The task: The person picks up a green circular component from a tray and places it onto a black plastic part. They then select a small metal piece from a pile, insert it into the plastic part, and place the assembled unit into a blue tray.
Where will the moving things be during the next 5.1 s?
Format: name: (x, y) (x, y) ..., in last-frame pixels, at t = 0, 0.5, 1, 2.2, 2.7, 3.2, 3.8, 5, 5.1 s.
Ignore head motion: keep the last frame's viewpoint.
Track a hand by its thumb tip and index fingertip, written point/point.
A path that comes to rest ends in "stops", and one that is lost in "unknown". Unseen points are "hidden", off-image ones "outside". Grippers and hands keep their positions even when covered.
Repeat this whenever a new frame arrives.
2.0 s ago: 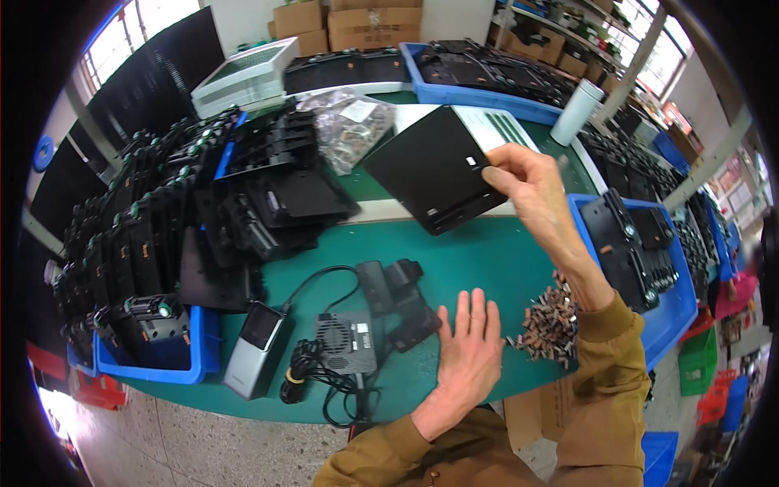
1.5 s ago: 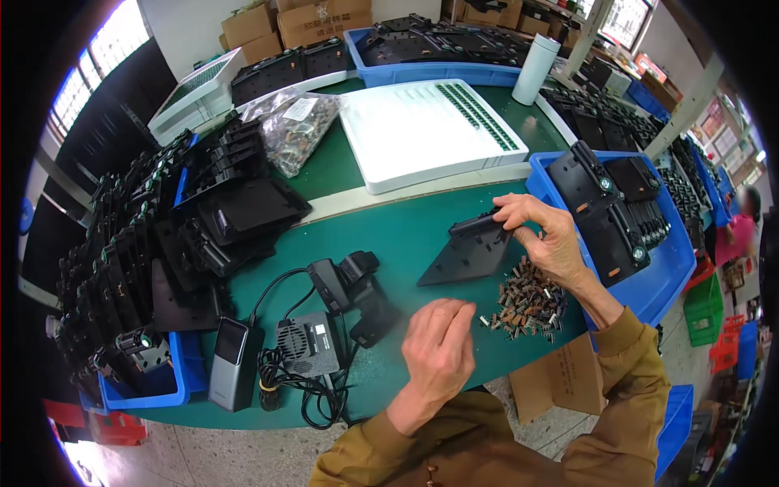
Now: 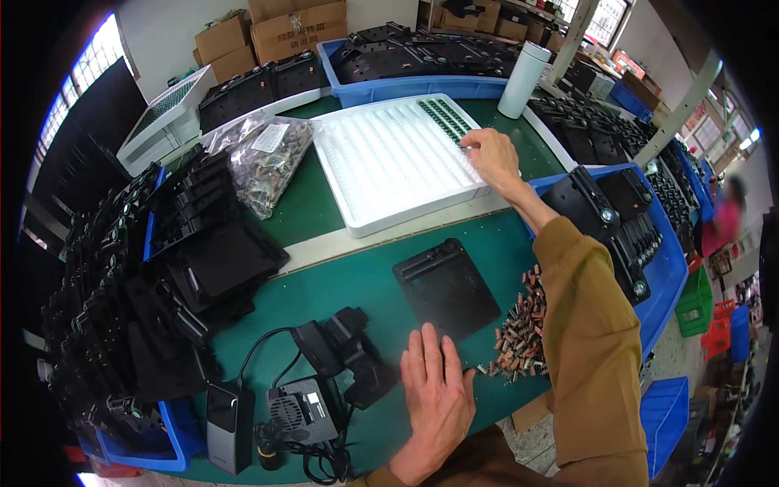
green circular component: hidden hidden (463, 136) (445, 258) stops
right hand: (472, 152)/(463, 144) (469, 147)/(461, 146) (469, 140)/(469, 131) (451, 264)/(446, 249) (454, 258)/(449, 248) (452, 260)/(447, 250) (454, 257)/(447, 249) (474, 263)/(465, 251) (490, 284)/(480, 268)

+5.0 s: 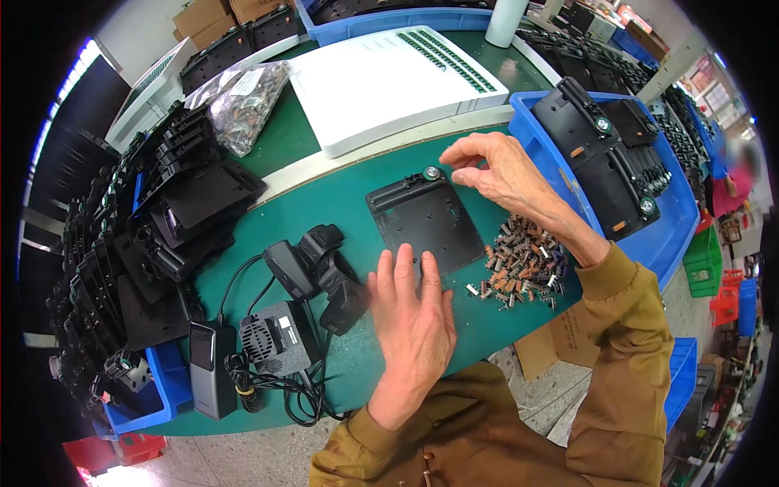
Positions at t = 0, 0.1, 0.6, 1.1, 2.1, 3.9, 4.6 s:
black plastic plate: (425, 224) (425, 224) (425, 224) (425, 224) (425, 224) (427, 219) (583, 178)
green circular component: (431, 174) (431, 174) (431, 174) (431, 174) (431, 174) (431, 170) (624, 140)
small copper and metal piece: hidden hidden hidden (479, 273) (461, 207) (456, 207) (605, 188)
left hand: (440, 298)/(427, 257) (437, 298)/(424, 257) (435, 296)/(421, 259) (438, 296)/(422, 257) (445, 301)/(428, 259) (441, 298)/(426, 257) (430, 303)/(405, 242)
right hand: (458, 176)/(449, 165) (477, 196)/(466, 182) (485, 295)/(475, 276) (478, 284)/(480, 273) (471, 211)/(465, 201) (438, 179)/(429, 158) (610, 155)/(612, 130)

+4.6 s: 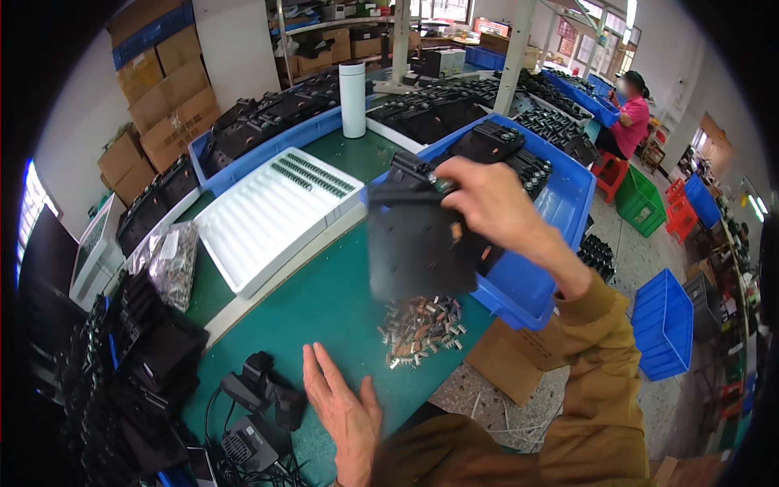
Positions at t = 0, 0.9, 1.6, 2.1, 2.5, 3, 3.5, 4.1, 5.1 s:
black plastic plate: (420, 240) (473, 148) stops
black plastic plate: (164, 347) (164, 347) (164, 347) (164, 347) (164, 347) (231, 274) (319, 313) (313, 321) (332, 324)
small copper and metal piece: (456, 230) (489, 156) hidden hidden hidden hidden hidden hidden hidden
left hand: (359, 385)/(313, 347) (360, 394)/(322, 354) (371, 386)/(338, 350) (383, 375)/(359, 342) (395, 373)/(368, 343) (382, 372)/(357, 346) (367, 375)/(336, 348) (363, 379)/(328, 350) (372, 377)/(340, 349)
right hand: (448, 201)/(442, 178) (496, 138)/(502, 136) (496, 118)/(499, 107) (222, 332)/(212, 311) (194, 347)/(172, 333) (251, 252)/(245, 249) (366, 311)/(371, 316) (354, 336)/(287, 316) (324, 230)/(322, 211)

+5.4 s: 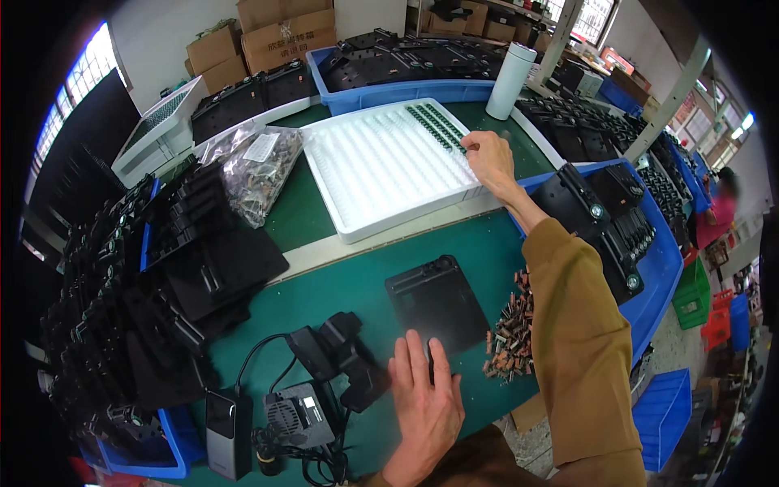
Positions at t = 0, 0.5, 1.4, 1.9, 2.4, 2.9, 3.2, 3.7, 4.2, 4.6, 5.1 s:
green circular component: hidden (449, 147) (447, 253) (443, 259) stops
right hand: (470, 151)/(462, 144) (455, 150)/(452, 144) (451, 255)/(445, 243) (447, 263)/(445, 252) (453, 258)/(441, 250) (458, 257)/(451, 246) (455, 256)/(446, 251) (454, 257)/(450, 252) (453, 259)/(445, 249) (467, 248)/(458, 229) (500, 348)/(490, 325)

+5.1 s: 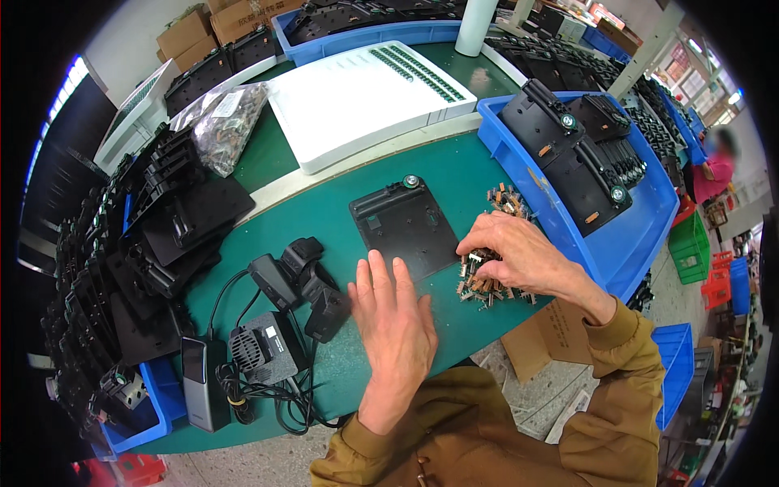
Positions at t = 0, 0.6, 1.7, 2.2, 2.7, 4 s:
small copper and metal piece: hidden (465, 260) (435, 216) stops
right hand: (479, 273)/(466, 249) (472, 263)/(469, 256) (441, 219)/(432, 210) (441, 221)/(433, 211) (435, 225)/(436, 213) (441, 216)/(439, 214)

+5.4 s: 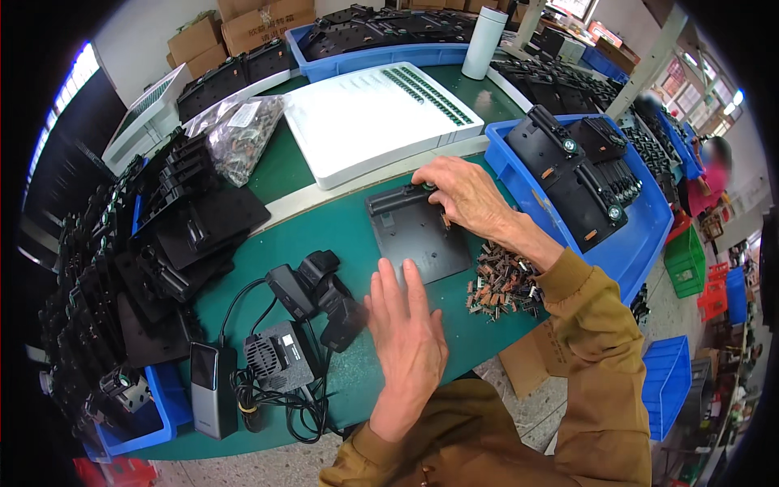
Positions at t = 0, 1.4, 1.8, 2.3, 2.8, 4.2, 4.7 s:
black plastic plate: (419, 234) (586, 143) (576, 142) (578, 144) (591, 132) stops
black plastic plate: (212, 225) (212, 225) (212, 225) (212, 225) (212, 225) (316, 157) (420, 192)
small copper and metal piece: (446, 220) (602, 155) (593, 155) (590, 154) hidden hidden hidden
left hand: (430, 318)/(405, 266) (414, 327)/(390, 274) (418, 326)/(393, 278) (418, 326)/(396, 278) (433, 319)/(418, 275) (445, 312)/(427, 275) (435, 317)/(417, 275)
right hand: (436, 202)/(422, 183) (620, 146)/(618, 137) (608, 146)/(608, 136) (614, 143)/(621, 136) (609, 137)/(603, 119) (354, 181)/(348, 175) (458, 207)/(446, 205)

